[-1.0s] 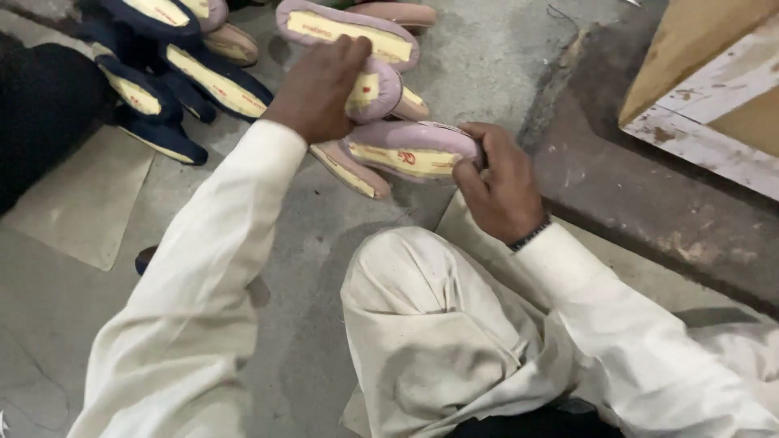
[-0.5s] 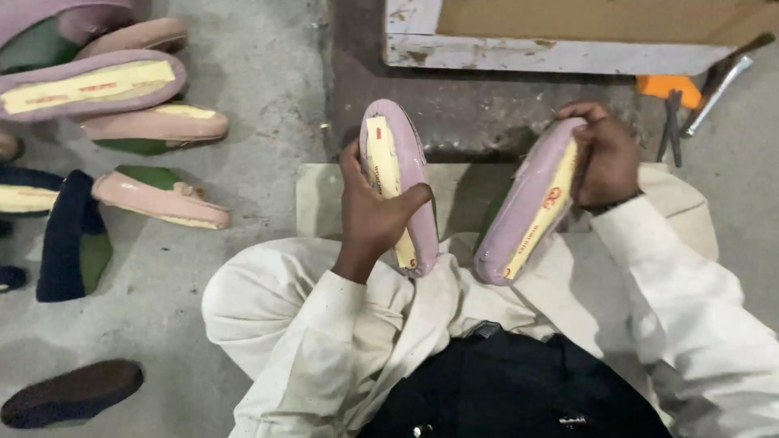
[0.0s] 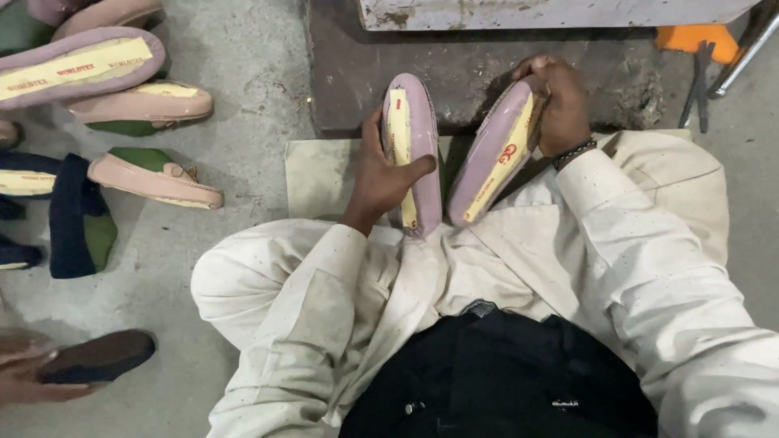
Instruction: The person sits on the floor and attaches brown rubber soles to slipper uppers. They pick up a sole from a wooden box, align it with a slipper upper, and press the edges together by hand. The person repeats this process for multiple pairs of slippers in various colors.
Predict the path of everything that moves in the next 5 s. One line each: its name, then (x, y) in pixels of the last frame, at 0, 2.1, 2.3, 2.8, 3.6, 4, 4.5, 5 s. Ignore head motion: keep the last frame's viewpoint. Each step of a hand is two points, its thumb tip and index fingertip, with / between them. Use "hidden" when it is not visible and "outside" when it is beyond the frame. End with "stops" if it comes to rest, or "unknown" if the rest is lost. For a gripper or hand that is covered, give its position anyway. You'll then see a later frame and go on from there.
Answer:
lilac slipper upper: (411, 148) (163, 199) (163, 199) (163, 199) (163, 199) (322, 151) (349, 134) (349, 134)
lilac slipper upper: (30, 18) hidden (65, 54) (385, 132) (439, 137) (412, 180) (424, 185) (424, 185)
lilac slipper upper: (73, 68) (119, 93) (225, 80) (573, 151) (562, 169) (551, 196) stops
pink slipper upper: (156, 180) (156, 180) (156, 180) (156, 180) (156, 180) (156, 180) (156, 180) (191, 166)
pink slipper upper: (141, 106) (141, 106) (141, 106) (141, 106) (141, 106) (141, 106) (141, 106) (168, 105)
right hand: (540, 67)/(518, 79) (118, 73)/(118, 46) (212, 38)/(222, 16) (623, 75)/(627, 92) (551, 85)/(559, 71) (395, 143)/(396, 141) (213, 201)/(202, 173) (210, 173)/(207, 147)

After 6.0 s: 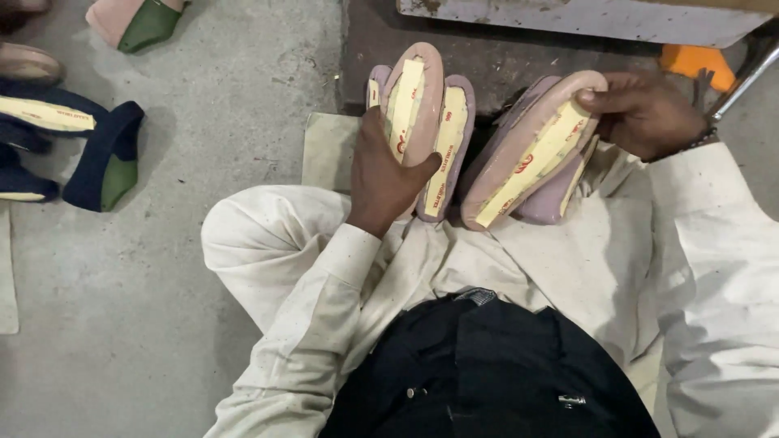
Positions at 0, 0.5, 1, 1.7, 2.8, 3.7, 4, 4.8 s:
pink slipper upper: (533, 150) (500, 173) stops
pink slipper upper: (410, 116) (406, 126) (401, 137) stops
pink slipper upper: (134, 21) (134, 21) (145, 10) outside (652, 93) (607, 220) (608, 220) (608, 227)
pink slipper upper: hidden hidden hidden hidden (374, 149) (476, 153) (480, 146) (468, 170)
left hand: (436, 159)/(378, 109) (422, 168)/(364, 113) (302, 70)/(279, 82) (164, 0)/outside (396, 216)/(349, 130) (489, 221)/(437, 150) (491, 212)/(455, 155) (613, 86)/(620, 25)
right hand: (581, 100)/(563, 104) (544, 109)/(546, 48) (295, 39)/(302, 34) outside (744, 90)/(746, 24) (662, 153)/(660, 134) (687, 153)/(685, 134) outside

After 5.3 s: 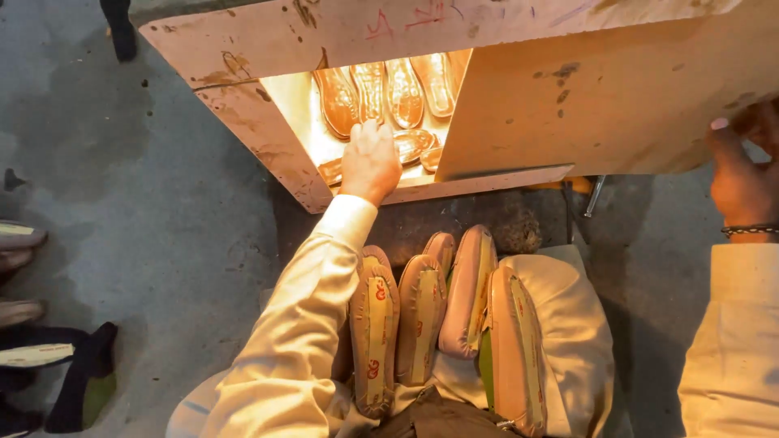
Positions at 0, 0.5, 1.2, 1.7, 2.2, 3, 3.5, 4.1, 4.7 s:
pink slipper upper: (516, 347) (516, 347) (516, 347) (517, 350) (511, 278) (586, 317) stops
pink slipper upper: (374, 331) (374, 331) (374, 331) (374, 331) (374, 331) (429, 400) outside outside outside
sliding wooden box door: (609, 103) (607, 106) (492, 138) (441, 212) stops
brown rubber sole: (408, 147) (436, 147) (391, 254) (423, 340) (458, 353) (598, 384) (691, 430) (595, 403) (615, 422)
left hand: (394, 142)/(389, 139) (443, 141)/(447, 139) (409, 289)/(394, 240) (438, 397)/(423, 338) (490, 427)/(448, 335) (432, 389)/(370, 318) (648, 385)/(622, 333) (588, 351)/(626, 328) (636, 372)/(635, 336)
right hand: (717, 118)/(726, 116) (723, 147)/(730, 127) (601, 198)/(639, 138) (487, 340)/(523, 274) (499, 271)/(506, 248) (608, 372)/(606, 354) (722, 412)/(730, 367) (616, 393)/(630, 354) (620, 392)/(640, 349)

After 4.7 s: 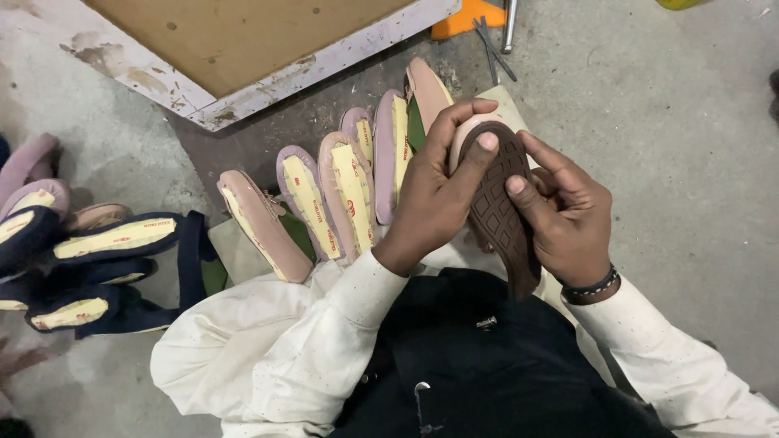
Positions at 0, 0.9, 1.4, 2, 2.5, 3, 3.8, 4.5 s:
pink slipper upper: (482, 170) (461, 182) (485, 188) (490, 209) (486, 208) (486, 208) (494, 209) (488, 225)
brown rubber sole: (502, 207) (482, 215) (536, 200) (510, 224) (497, 222) (494, 222) (496, 234) (478, 230)
left hand: (490, 138)/(495, 110) (477, 148)/(475, 116) (439, 242)/(414, 226) (473, 287)/(463, 215) (471, 286)/(462, 214) (470, 290)/(462, 218) (516, 229)/(499, 157) (462, 140)/(487, 110)
right hand: (511, 183)/(524, 136) (488, 191)/(493, 145) (575, 189)/(606, 144) (544, 191)/(572, 158) (527, 184)/(546, 156) (523, 178)/(532, 150) (511, 214)/(525, 195) (524, 130)/(508, 108)

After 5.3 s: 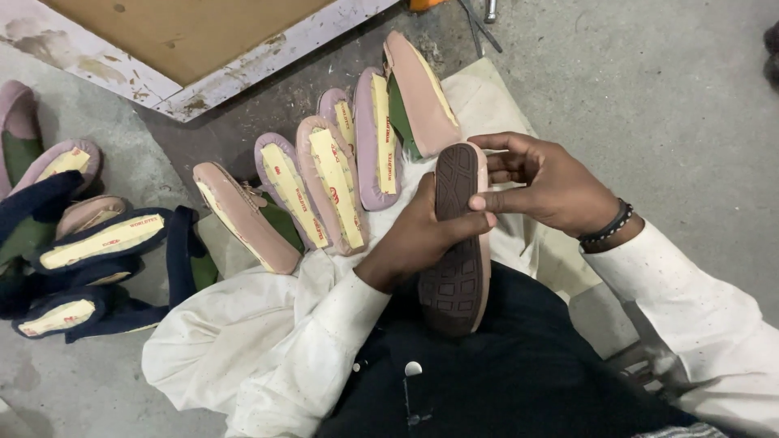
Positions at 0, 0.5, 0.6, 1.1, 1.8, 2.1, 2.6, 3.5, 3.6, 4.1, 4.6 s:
pink slipper upper: (463, 237) (503, 191) (509, 186) (490, 213) (430, 220) (448, 229) (454, 227) (428, 223) (427, 222) (353, 254) outside
brown rubber sole: (454, 240) (482, 193) (491, 185) (502, 223) (422, 231) (441, 237) (458, 238) (432, 229) (431, 229) (366, 269) (90, 426)
left hand: (490, 214)/(465, 168) (502, 212)/(494, 174) (514, 214)/(501, 164) (466, 297)/(473, 195) (421, 223)/(396, 167) (425, 194)/(423, 168) (403, 160)/(430, 191) (410, 207)/(422, 168) (403, 201)/(421, 176) (329, 271)/(316, 237) outside
right hand: (472, 202)/(471, 139) (515, 259)/(532, 171) (494, 283)/(544, 180) (514, 261)/(564, 156) (450, 260)/(459, 218) (424, 215)/(432, 181) (441, 134)/(443, 166) (442, 180)/(421, 143) (425, 179)/(404, 155) (322, 248)/(305, 214) outside

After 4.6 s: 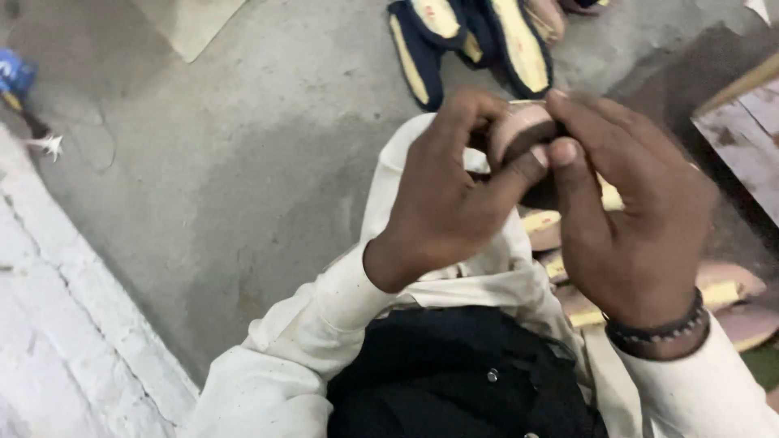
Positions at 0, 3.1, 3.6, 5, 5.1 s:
pink slipper upper: (523, 140) (603, 140) hidden hidden hidden
brown rubber sole: (533, 164) (609, 135) hidden hidden hidden
left hand: (545, 149)/(510, 130) outside outside outside outside
right hand: (561, 140)/(554, 100) outside outside outside outside

